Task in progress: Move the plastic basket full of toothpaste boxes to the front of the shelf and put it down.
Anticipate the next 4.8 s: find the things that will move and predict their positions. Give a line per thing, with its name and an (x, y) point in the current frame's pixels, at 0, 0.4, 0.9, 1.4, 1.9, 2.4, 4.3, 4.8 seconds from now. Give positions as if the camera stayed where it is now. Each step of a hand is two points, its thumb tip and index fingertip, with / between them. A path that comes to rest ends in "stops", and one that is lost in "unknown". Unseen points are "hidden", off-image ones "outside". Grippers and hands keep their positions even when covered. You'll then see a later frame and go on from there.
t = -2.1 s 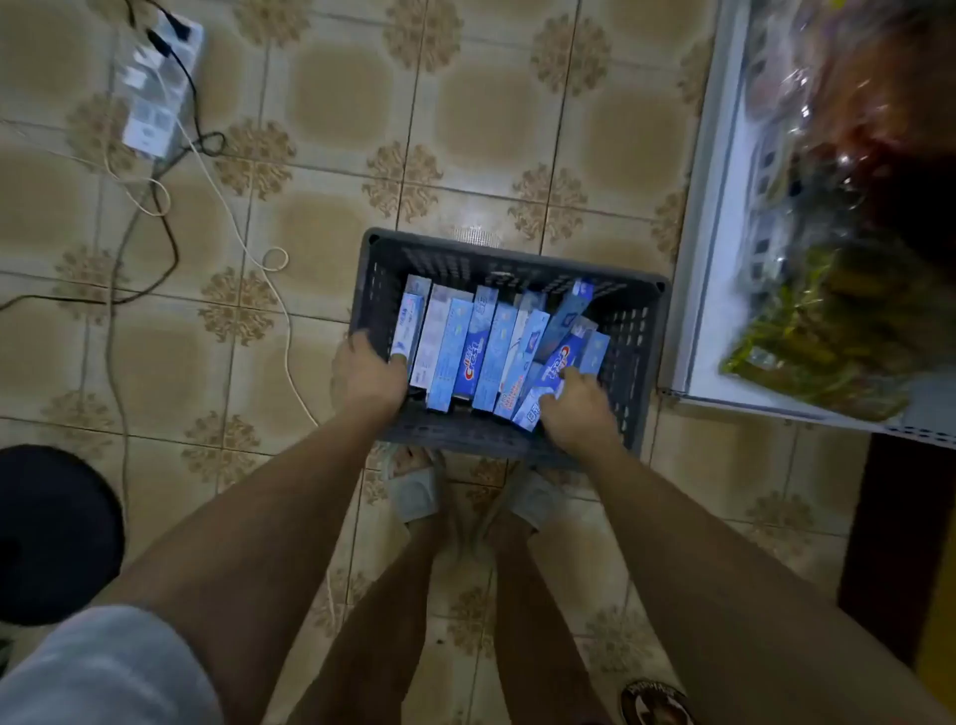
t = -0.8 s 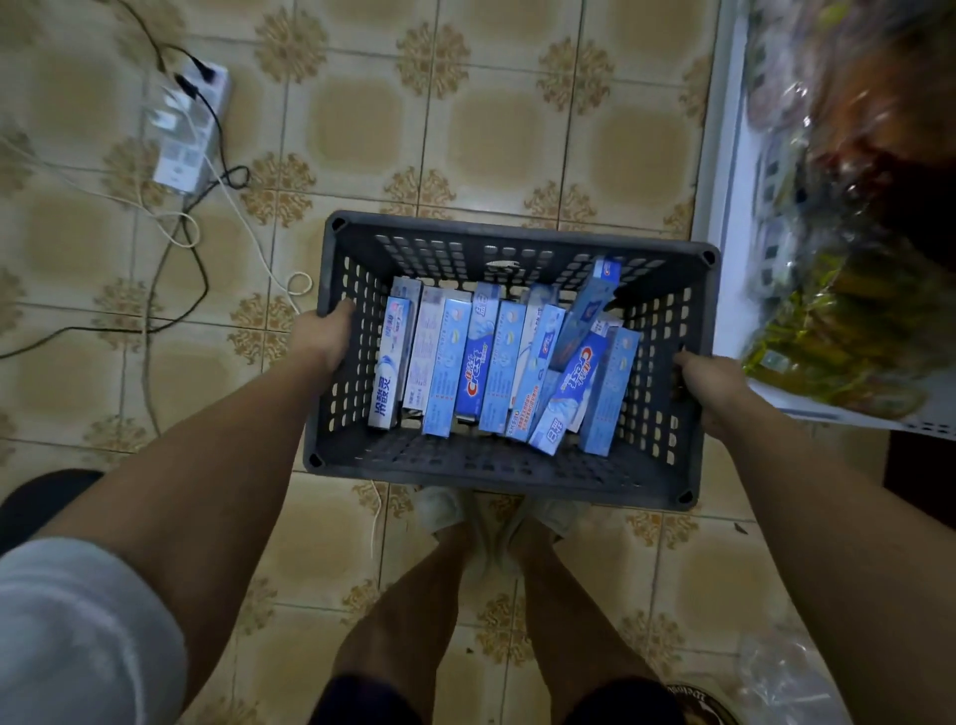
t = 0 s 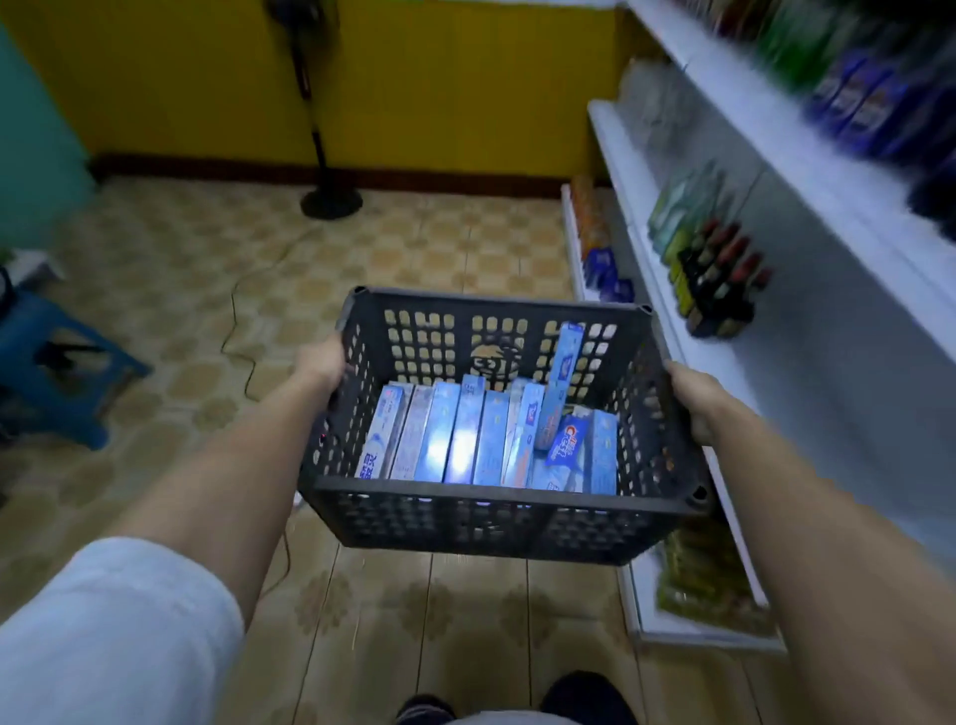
dark plastic basket: (497, 431) (491, 342) (480, 238) (445, 198) (443, 159) (456, 126) (542, 198) (540, 235)
left hand: (335, 322)/(352, 359) (335, 224)/(346, 266) (346, 150)/(359, 177) (339, 109)/(349, 132) (362, 85)/(368, 102) (384, 62)/(391, 79) unknown
right hand: (660, 357)/(647, 378) (649, 256)/(637, 282) (599, 167)/(591, 190) (539, 140)/(533, 158) (525, 110)/(521, 127) (525, 75)/(525, 94) (561, 192)/(556, 195) (552, 235)/(551, 236)

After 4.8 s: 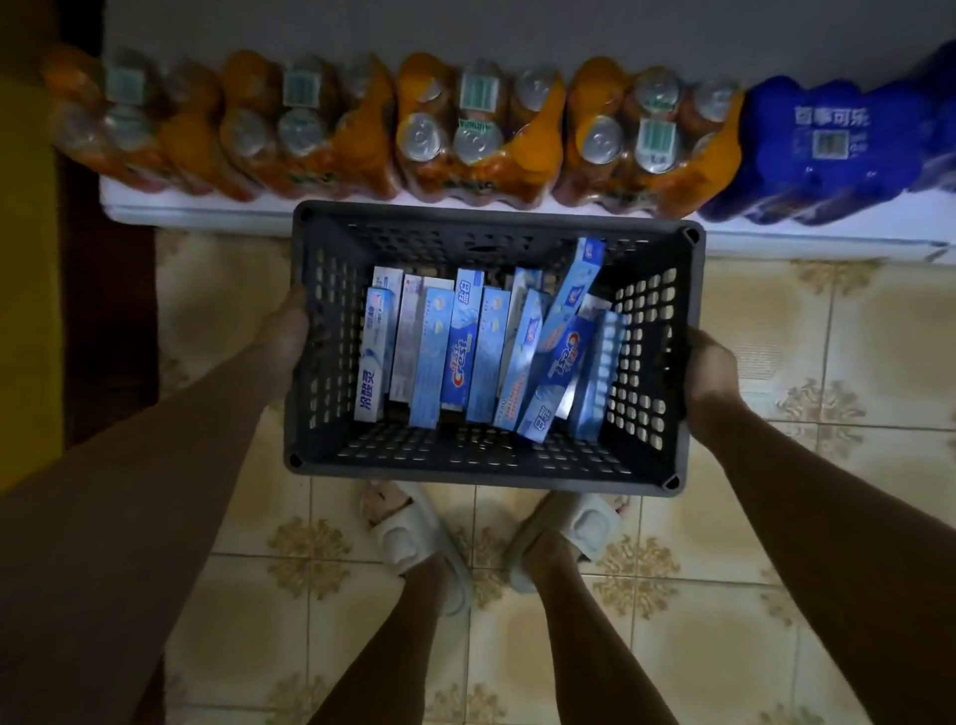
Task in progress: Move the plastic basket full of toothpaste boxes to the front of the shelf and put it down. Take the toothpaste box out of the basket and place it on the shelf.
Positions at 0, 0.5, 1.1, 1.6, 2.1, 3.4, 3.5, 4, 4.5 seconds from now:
blue Crest toothpaste box: (566, 306) (566, 306) (570, 289) (559, 333) (532, 347) hidden hidden hidden hidden
right hand: (681, 339)/(661, 340) (729, 285)/(704, 277) (595, 293)/(572, 269) (584, 350)/(555, 333) (588, 412)/(562, 410) unknown

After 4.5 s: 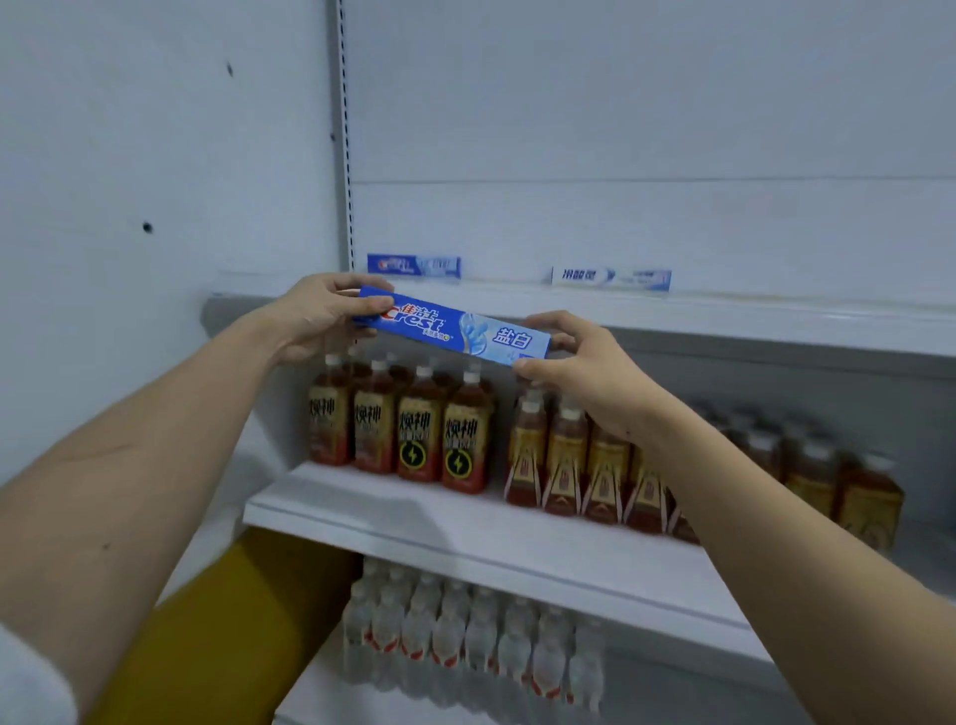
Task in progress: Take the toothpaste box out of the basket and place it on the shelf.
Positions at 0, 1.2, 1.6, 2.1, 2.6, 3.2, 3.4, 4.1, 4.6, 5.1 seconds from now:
blue Crest toothpaste box: (453, 327) (505, 242) (489, 264) (506, 267) (510, 269) (512, 268) (512, 268) (512, 268) (512, 268) hidden
left hand: (393, 301)/(396, 294) (457, 250)/(457, 233) (444, 265)/(450, 260) (458, 255)/(474, 247) (459, 263)/(482, 256) (474, 214)/(476, 215) (474, 199)/(470, 214) (434, 180)/(461, 211) (342, 349)/(383, 359) (356, 614)/(386, 621)
right hand: (518, 369)/(518, 331) (537, 235)/(545, 225) (526, 259)/(526, 251) (543, 260)/(545, 259) (547, 267)/(557, 268) (535, 231)/(540, 233) (524, 208)/(540, 228) (596, 187)/(567, 201) (503, 357)/(482, 352) (458, 653)/(450, 643)

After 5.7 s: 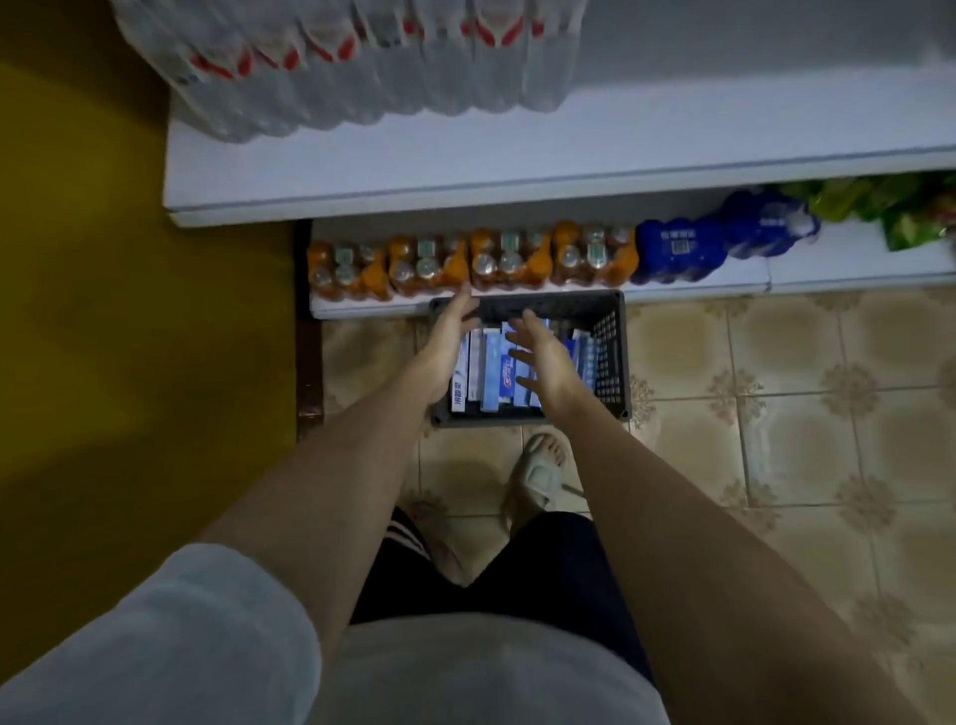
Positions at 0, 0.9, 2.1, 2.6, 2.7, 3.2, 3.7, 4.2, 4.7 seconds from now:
blue Crest toothpaste box: (491, 371) (491, 368) (480, 363) (448, 304) (435, 286) (366, 224) outside hidden hidden
left hand: (470, 289)/(483, 303) (484, 377)/(484, 379) (487, 371)/(490, 367) (458, 327)/(472, 306) (446, 315)/(462, 288) (334, 264)/(402, 222) outside unknown
right hand: (527, 314)/(512, 323) (501, 387)/(496, 382) (515, 374)/(503, 367) (483, 309)/(466, 338) (476, 301)/(455, 335) (473, 103)/(467, 117) unknown

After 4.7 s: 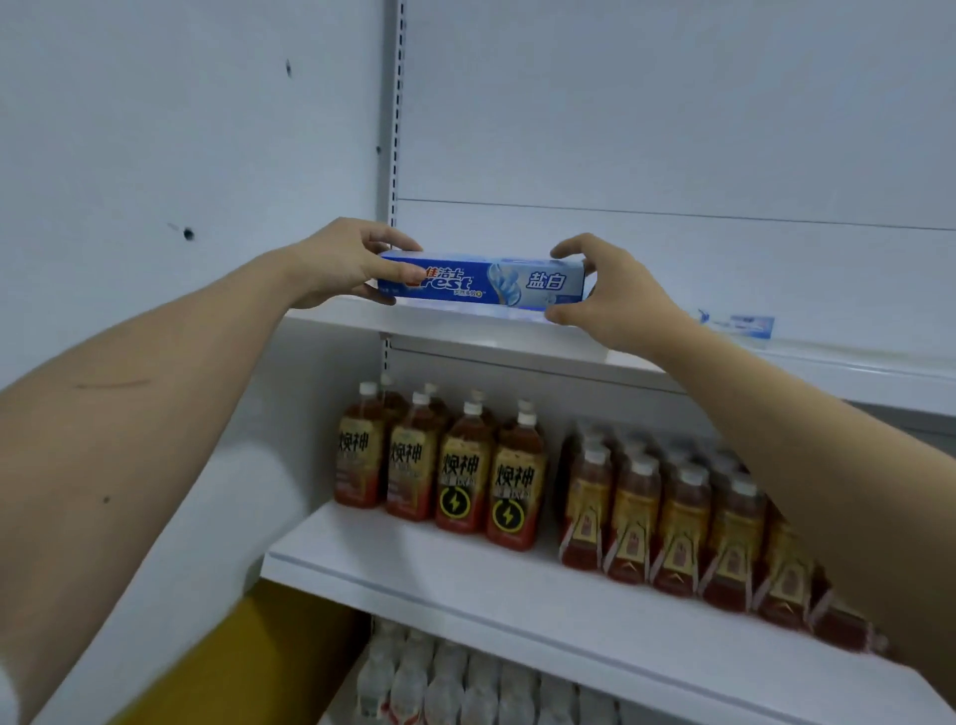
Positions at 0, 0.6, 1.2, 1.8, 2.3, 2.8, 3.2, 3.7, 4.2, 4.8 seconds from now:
blue Crest toothpaste box: (481, 281) (434, 287) (451, 290) stops
left hand: (420, 273)/(420, 259) (398, 279)/(395, 267) (418, 292)/(416, 277) (422, 280)/(421, 260) (444, 214)/(442, 245) (415, 195)/(437, 239) (364, 384)/(404, 394) (395, 708)/(426, 705) outside outside
right hand: (552, 311)/(556, 256) (469, 274)/(468, 265) (487, 296)/(481, 282) (489, 280)/(491, 273) (499, 228)/(509, 255) (556, 207)/(530, 232) (569, 375)/(531, 374) outside outside outside

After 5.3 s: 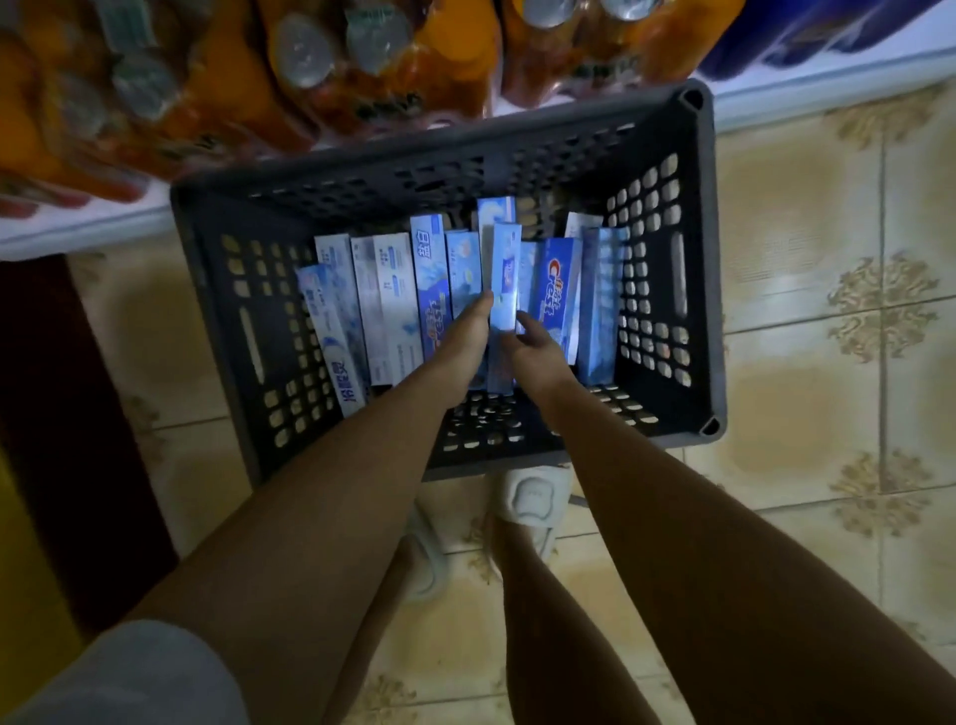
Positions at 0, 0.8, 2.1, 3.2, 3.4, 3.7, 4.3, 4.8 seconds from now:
blue Crest toothpaste box: (503, 299) (464, 278) hidden hidden hidden hidden hidden hidden
left hand: (493, 287)/(494, 307) (458, 284)/(463, 292) unknown
right hand: (505, 334)/(515, 316) (555, 339)/(524, 317) unknown

